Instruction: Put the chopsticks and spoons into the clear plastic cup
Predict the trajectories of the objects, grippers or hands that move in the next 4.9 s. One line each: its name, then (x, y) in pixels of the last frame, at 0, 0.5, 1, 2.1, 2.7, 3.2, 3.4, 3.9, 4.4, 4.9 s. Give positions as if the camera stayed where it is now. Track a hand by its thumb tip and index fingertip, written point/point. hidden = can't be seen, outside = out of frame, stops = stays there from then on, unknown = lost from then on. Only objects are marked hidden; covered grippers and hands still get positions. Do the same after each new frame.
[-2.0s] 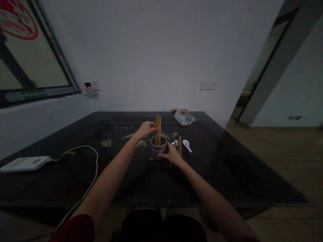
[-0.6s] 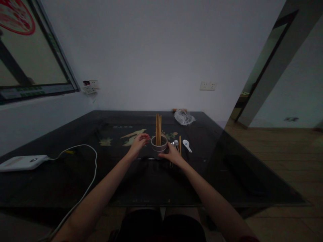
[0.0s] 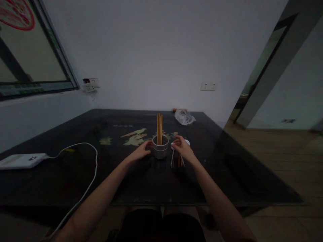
bunch of wooden chopsticks: (180, 157) (180, 157) (180, 150) (180, 152) (179, 152) (178, 149) (170, 153) (167, 145) (167, 146) (169, 146)
left hand: (151, 152)/(155, 144) (152, 153)/(150, 149) (161, 170)/(157, 172) (162, 168)/(161, 170) (162, 168)/(161, 170) (170, 166)/(170, 169) (174, 164)/(173, 165) (168, 160)/(168, 164) (167, 161)/(167, 160) (159, 151)/(159, 150)
right hand: (172, 146)/(174, 138) (181, 142)/(182, 142) (179, 150)/(180, 151) (181, 141)/(182, 141) (179, 142)/(180, 142) (178, 139)/(182, 142) (170, 145)/(172, 148) (165, 147)/(165, 145) (165, 150)/(166, 148) (166, 150)/(166, 149)

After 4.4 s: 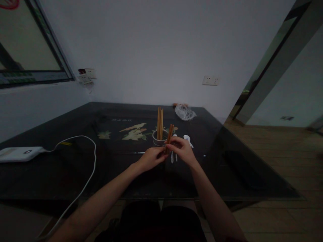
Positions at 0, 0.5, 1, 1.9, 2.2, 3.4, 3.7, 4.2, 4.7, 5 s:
bunch of wooden chopsticks: (169, 141) (170, 142) (171, 141) (182, 111) (170, 118) (165, 124) stops
left hand: (167, 156)/(167, 156) (159, 146)/(159, 145) (161, 148)/(154, 133) (163, 150)/(159, 139) (163, 150)/(159, 139) (163, 150)/(159, 138) (163, 150)/(159, 138) (163, 150)/(159, 138) (163, 150)/(158, 138) (162, 148)/(155, 134)
right hand: (166, 146)/(167, 144) (167, 145)/(167, 144) (168, 144)/(169, 144) (180, 110)/(181, 114) (168, 116)/(170, 120) (163, 125)/(165, 129) (164, 124)/(165, 127) (182, 137)/(181, 142) (179, 145)/(178, 148) (179, 146)/(178, 149)

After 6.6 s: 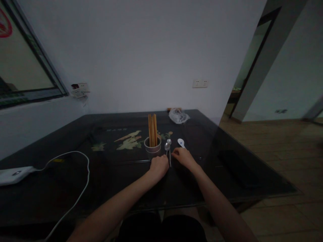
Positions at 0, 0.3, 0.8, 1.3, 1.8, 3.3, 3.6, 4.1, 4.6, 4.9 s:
large metal spoon: (167, 153) (167, 161) (166, 165) (164, 168) (167, 168) (146, 135) (148, 136) (147, 137) (148, 139) (149, 140)
left hand: (166, 160)/(165, 160) (166, 172)/(162, 172) (168, 166)/(165, 162) (165, 166)/(164, 166) (170, 167)/(167, 171) (147, 134)/(146, 134) (149, 135)/(147, 135) (148, 135)/(146, 134) (148, 137)/(148, 139) (149, 137)/(148, 138)
right hand: (172, 154)/(172, 156) (172, 154)/(173, 156) (172, 155)/(172, 156) (175, 151)/(175, 152) (177, 145)/(177, 148) (154, 157)/(157, 140) stops

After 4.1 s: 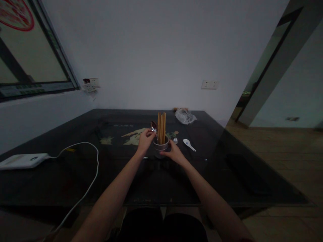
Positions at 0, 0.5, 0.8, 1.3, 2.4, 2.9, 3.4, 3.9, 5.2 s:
small slender metal spoon: (176, 143) (176, 143) (176, 143) (176, 143) (176, 143) (176, 143) (174, 152) (180, 144) (165, 134)
left hand: (157, 133)/(155, 132) (157, 134)/(156, 136) (157, 135)/(156, 136) (157, 134)/(156, 134) (147, 137)/(149, 136) (153, 153)/(156, 141) (162, 155)/(160, 141) stops
right hand: (160, 154)/(164, 140) (160, 154)/(163, 140) (160, 154)/(163, 139) (160, 153)/(163, 140) (162, 155)/(165, 141) (178, 148)/(178, 149) (174, 147)/(177, 147) (179, 141)/(179, 143) (165, 130)/(166, 134)

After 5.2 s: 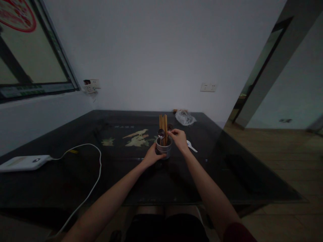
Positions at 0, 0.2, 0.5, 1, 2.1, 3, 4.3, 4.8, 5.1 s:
white soup spoon: (191, 146) (191, 146) (191, 146) (191, 146) (190, 145) (188, 138) (171, 145) (164, 144) (159, 135)
left hand: (166, 156)/(162, 144) (167, 156)/(162, 144) (167, 156)/(162, 143) (167, 156)/(162, 142) (167, 157)/(162, 142) (154, 141)/(154, 136) (166, 150)/(165, 150) (160, 144)/(160, 149) (154, 134)/(154, 139)
right hand: (168, 132)/(169, 135) (168, 134)/(169, 137) (169, 134)/(169, 136) (175, 135)/(175, 137) (190, 148)/(193, 148) (190, 140)/(190, 141) (172, 149)/(171, 147) (168, 154)/(167, 149) (178, 143)/(176, 143)

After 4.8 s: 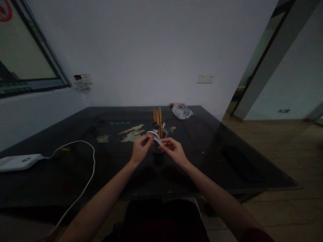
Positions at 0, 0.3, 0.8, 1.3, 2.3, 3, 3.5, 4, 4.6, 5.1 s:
clear plastic cup: (158, 143) (158, 143) (158, 143) (160, 143) (158, 143) (159, 143) (160, 143) (171, 141) (189, 139) (194, 139)
bunch of wooden chopsticks: (156, 122) (156, 122) (156, 122) (156, 122) (156, 122) (157, 123) (158, 123) (169, 121) (188, 119) (195, 119)
bunch of wooden chopsticks: (160, 122) (160, 122) (160, 122) (160, 122) (160, 122) (161, 123) (161, 123) (172, 121) (191, 119) (199, 119)
large metal spoon: (156, 130) (156, 130) (156, 130) (156, 130) (156, 130) (155, 132) (156, 131) (167, 129) (186, 127) (193, 127)
small slender metal spoon: (163, 128) (163, 128) (163, 128) (163, 128) (163, 128) (164, 128) (165, 128) (176, 126) (194, 124) (201, 124)
white soup spoon: (156, 137) (151, 129) (158, 129) (159, 134) (160, 136) (161, 136) (162, 136) (173, 134) (191, 132) (198, 132)
left hand: (153, 138)/(153, 143) (147, 127)/(147, 133) (155, 129)/(154, 134) (156, 135)/(156, 138) (150, 133)/(152, 135) (153, 147)/(157, 142) (156, 152)/(159, 142) (167, 150)/(167, 138) (171, 153)/(174, 148) (171, 155)/(174, 154)
right hand: (161, 147)/(160, 143) (172, 136)/(170, 137) (163, 145)/(166, 136) (159, 149)/(162, 136) (159, 150)/(162, 137) (159, 151)/(162, 139) (159, 150)/(162, 138) (168, 147)/(173, 135) (185, 144)/(188, 133) (191, 143)/(194, 132)

